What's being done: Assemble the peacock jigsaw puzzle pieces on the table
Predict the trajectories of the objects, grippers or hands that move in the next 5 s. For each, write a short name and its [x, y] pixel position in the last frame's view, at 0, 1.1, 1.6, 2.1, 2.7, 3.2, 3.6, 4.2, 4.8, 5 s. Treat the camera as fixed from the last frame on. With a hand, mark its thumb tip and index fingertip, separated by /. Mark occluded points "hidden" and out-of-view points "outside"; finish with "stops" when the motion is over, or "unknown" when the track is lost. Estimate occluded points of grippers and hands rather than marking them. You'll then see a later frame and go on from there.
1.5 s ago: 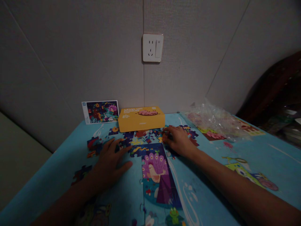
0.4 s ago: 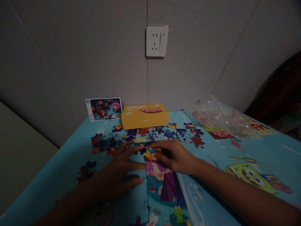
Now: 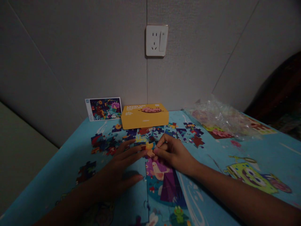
orange and yellow puzzle piece: [150, 150] [143, 157] [142, 157] [132, 144] [138, 159] [137, 154] [126, 143] stops
left hand: [137, 173]/[147, 152] [138, 165]/[143, 148] [138, 165]/[139, 151] [132, 152]/[128, 139] [131, 165]/[134, 156] [133, 160]/[132, 149] [124, 148]/[123, 140] [121, 147]/[122, 141] stops
right hand: [152, 151]/[158, 148] [149, 160]/[153, 159] [149, 158]/[153, 157] [155, 145]/[158, 147] [155, 149]/[157, 150] [155, 163]/[152, 165] [177, 135]/[175, 136] [174, 138]/[179, 129] [174, 129]/[174, 125] [183, 123]/[183, 119]

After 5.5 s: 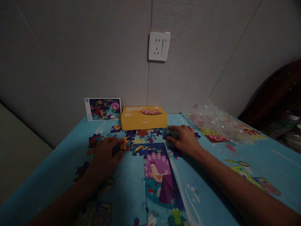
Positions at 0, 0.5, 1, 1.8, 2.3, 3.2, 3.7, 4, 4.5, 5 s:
dark blue and green puzzle piece: [172, 134] [168, 132] [148, 156] [129, 153] [137, 155] [117, 149] hidden hidden hidden hidden
left hand: [120, 151]/[122, 144] [119, 152]/[123, 144] [138, 166]/[142, 149] [125, 147]/[126, 146] [131, 155]/[131, 153] [125, 146]/[125, 141] [126, 152]/[130, 152] [126, 154]/[130, 154] stops
right hand: [170, 136]/[169, 128] [169, 137]/[167, 126] [150, 153]/[155, 150] [155, 153]/[151, 150] [149, 163]/[148, 159] [157, 144]/[151, 137] [156, 143]/[153, 139] [157, 144]/[153, 138] [163, 138]/[161, 133] [167, 137]/[164, 133]

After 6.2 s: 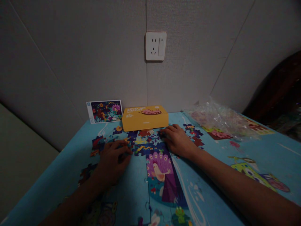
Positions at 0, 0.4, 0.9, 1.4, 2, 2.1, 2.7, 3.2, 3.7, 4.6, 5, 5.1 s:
blue puzzle piece with orange spots: hidden hidden [168, 134] [145, 149] [143, 154] [143, 155] [143, 162] [142, 159] stops
left hand: [127, 155]/[131, 155] [127, 155]/[131, 155] [126, 155]/[130, 155] [136, 162]/[141, 147] [135, 163]/[141, 147] [135, 164]/[141, 147] [135, 174]/[140, 161] [134, 168]/[138, 159] [135, 168]/[140, 160] [138, 172]/[140, 161] stops
right hand: [166, 139]/[160, 133] [167, 139]/[160, 133] [168, 138]/[169, 133] [148, 155]/[152, 153] [150, 158]/[150, 158] [151, 159]/[150, 159] [152, 166]/[151, 166] [150, 162]/[148, 164] [149, 161]/[147, 164] [151, 163]/[149, 167] [153, 164]/[148, 166] [154, 164]/[148, 166]

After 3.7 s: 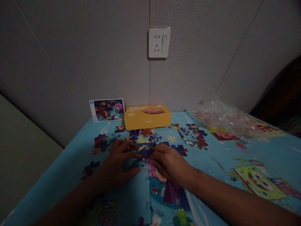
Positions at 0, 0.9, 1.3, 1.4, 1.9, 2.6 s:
left hand: [136, 167]/[142, 159] [139, 171]/[142, 160] [138, 170]/[142, 161] [137, 170]/[142, 162] [137, 169]/[144, 165] [138, 169]/[145, 164]
right hand: [151, 161]/[149, 163] [152, 163]/[151, 167] [155, 163]/[149, 166] stops

